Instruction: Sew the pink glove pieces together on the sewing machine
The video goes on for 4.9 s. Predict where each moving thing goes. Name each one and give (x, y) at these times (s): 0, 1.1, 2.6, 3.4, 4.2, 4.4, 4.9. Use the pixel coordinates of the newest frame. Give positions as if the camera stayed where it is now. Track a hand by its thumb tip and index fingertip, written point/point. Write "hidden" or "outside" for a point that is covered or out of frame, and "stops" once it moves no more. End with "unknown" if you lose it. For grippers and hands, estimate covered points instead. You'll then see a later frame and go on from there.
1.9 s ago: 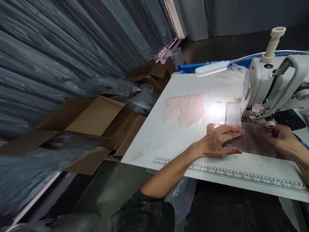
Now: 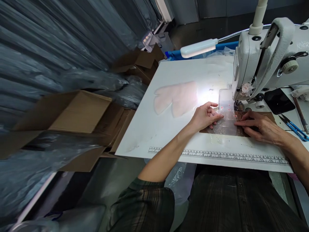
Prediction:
sheer pink glove piece: (226, 123) (228, 123) (228, 124) (230, 123) (231, 120) (232, 118) (233, 115)
left hand: (224, 116)/(219, 107) (232, 116)/(233, 107) (231, 118)/(234, 109) (231, 122)/(231, 119) (232, 115)/(231, 113) (231, 120)/(231, 121) (231, 119)/(230, 122)
right hand: (243, 126)/(233, 125) (239, 122)/(232, 118) (240, 122)/(232, 120) (240, 122)/(232, 119) (239, 121)/(233, 115) (241, 120)/(234, 113) (245, 117)/(239, 113)

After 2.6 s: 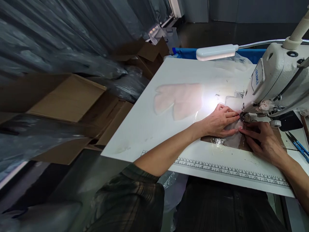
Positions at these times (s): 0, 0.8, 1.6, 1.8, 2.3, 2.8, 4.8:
sheer pink glove piece: (233, 135) (235, 134) (237, 131) (238, 129) (239, 127) (239, 127) (235, 107)
left hand: (237, 130)/(240, 119) (237, 134)/(236, 130) (239, 126)/(236, 124) (238, 132)/(236, 133) (238, 131)/(235, 133) (239, 135)/(234, 136) (234, 132)/(236, 125)
right hand: (246, 136)/(238, 131) (247, 135)/(237, 130) (245, 134)/(239, 126) (248, 133)/(240, 124) (252, 130)/(245, 124) (250, 133)/(243, 124) unknown

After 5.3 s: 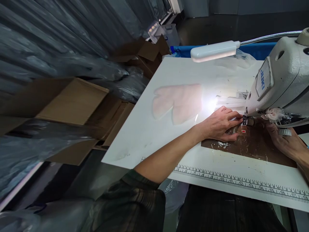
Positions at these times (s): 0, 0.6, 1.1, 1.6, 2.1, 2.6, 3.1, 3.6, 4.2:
sheer pink glove piece: (237, 108) (236, 104) (236, 95) (236, 80) (231, 79) (236, 83) (232, 82) (226, 83) (226, 86)
left hand: (239, 133)/(241, 122) (241, 130)/(238, 112) (232, 106)/(234, 100) (239, 72)/(237, 72) (224, 82)/(222, 88) (228, 89)/(222, 98) (227, 91)/(224, 94) (224, 84)/(223, 81) (223, 90)/(224, 83)
right hand: (263, 125)/(256, 126) (262, 128)/(259, 128) (260, 132)/(254, 127) (260, 136)/(253, 132) (258, 135)/(252, 133) (260, 133)/(253, 126) (260, 133)/(253, 126) (261, 136)/(256, 129) (261, 136)/(257, 130)

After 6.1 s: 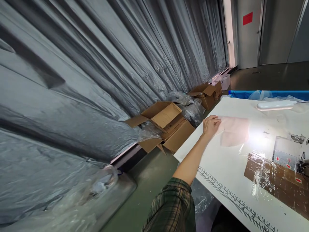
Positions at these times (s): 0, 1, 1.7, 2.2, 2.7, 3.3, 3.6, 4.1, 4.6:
sheer pink glove piece: (232, 130) (296, 200) (300, 187) (304, 182) outside outside (306, 183) outside (287, 181)
left hand: (219, 122)/(221, 121) (285, 208)/(283, 206) (288, 173)/(285, 170) (288, 161)/(276, 155) (287, 157)/(275, 156) (293, 212)/(290, 196) (284, 161)/(285, 158) (291, 151)/(296, 147) (286, 157)/(283, 166)

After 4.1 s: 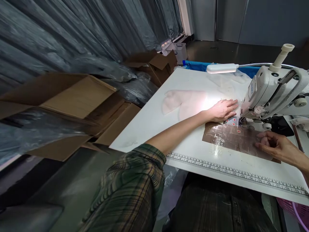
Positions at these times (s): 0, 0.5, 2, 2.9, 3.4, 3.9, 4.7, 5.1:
sheer pink glove piece: (244, 131) (230, 135) (228, 134) (229, 135) (230, 136) (231, 138) stops
left hand: (235, 114)/(238, 111) (229, 116)/(229, 126) (223, 127)/(222, 116) (220, 129)/(223, 118) (224, 123)/(223, 118) (236, 131)/(237, 124) stops
right hand: (253, 145)/(256, 140) (225, 132)/(225, 130) (242, 135)/(234, 129) (247, 136)/(238, 131) (242, 142)/(234, 139) (243, 139)/(234, 136) stops

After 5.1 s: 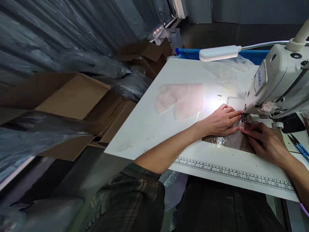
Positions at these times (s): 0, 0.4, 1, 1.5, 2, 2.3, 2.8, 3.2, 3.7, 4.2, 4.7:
sheer pink glove piece: (235, 136) (236, 136) (237, 134) (237, 132) (240, 129) (240, 130) (240, 130) (241, 128) (241, 124) (241, 127) (240, 127)
left hand: (238, 127)/(241, 118) (239, 130)/(238, 132) (238, 134)/(240, 126) (239, 128)/(239, 119) (236, 130)/(237, 130) (238, 135)/(236, 136) (238, 134)/(238, 135) (240, 133)/(241, 132) (240, 124)/(240, 126) (238, 131)/(237, 132) (239, 131)/(236, 133)
right hand: (249, 136)/(239, 132) (250, 136)/(240, 132) (249, 136)/(241, 130) (248, 136)/(239, 128) (256, 129)/(247, 126) (256, 130)/(247, 126) (253, 132)/(245, 128) (245, 133)/(241, 132) (245, 136)/(236, 128) (253, 133)/(243, 128) (250, 133)/(242, 125)

